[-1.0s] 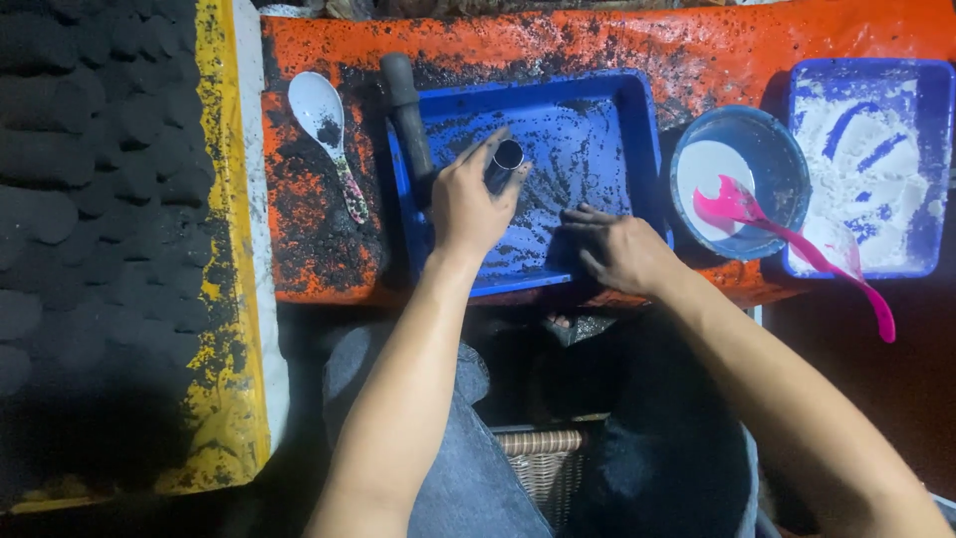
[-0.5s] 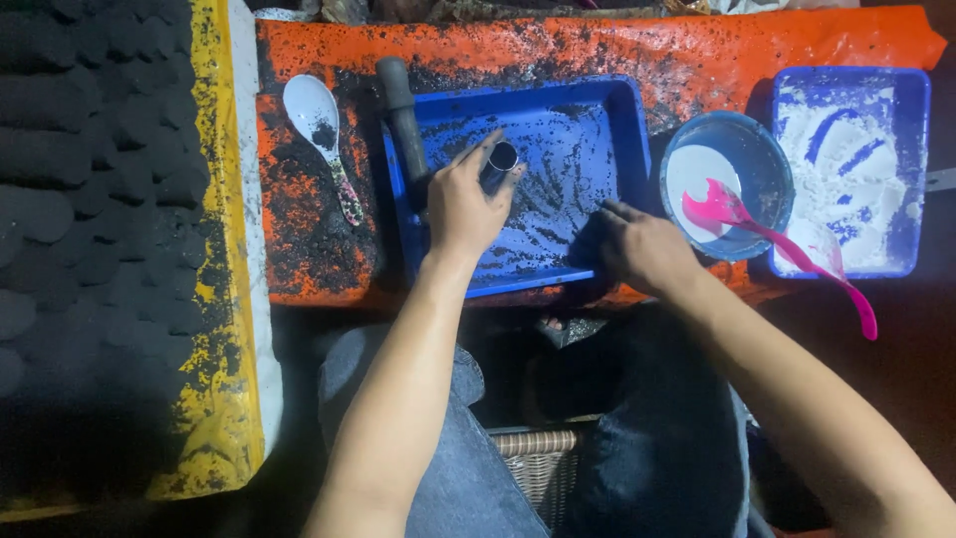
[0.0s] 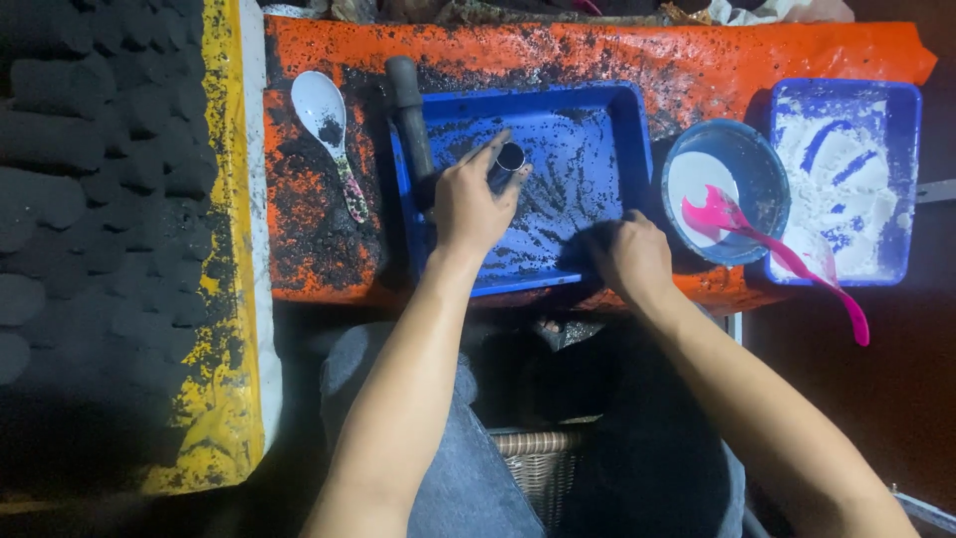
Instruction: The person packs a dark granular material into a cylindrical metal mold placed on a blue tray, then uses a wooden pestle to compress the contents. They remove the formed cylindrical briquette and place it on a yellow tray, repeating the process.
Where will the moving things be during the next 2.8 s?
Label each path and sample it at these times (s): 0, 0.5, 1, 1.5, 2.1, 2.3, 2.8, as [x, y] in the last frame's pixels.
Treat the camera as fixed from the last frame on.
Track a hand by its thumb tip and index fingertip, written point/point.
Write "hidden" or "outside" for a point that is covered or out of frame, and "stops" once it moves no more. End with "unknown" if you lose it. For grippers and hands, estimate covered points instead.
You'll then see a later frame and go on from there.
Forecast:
right hand: [586, 246]/[603, 238] [610, 244]/[616, 248] [581, 268]/[609, 248] [584, 258]/[611, 243] [586, 261]/[603, 251] [593, 251]/[601, 247] [602, 256]/[603, 266]

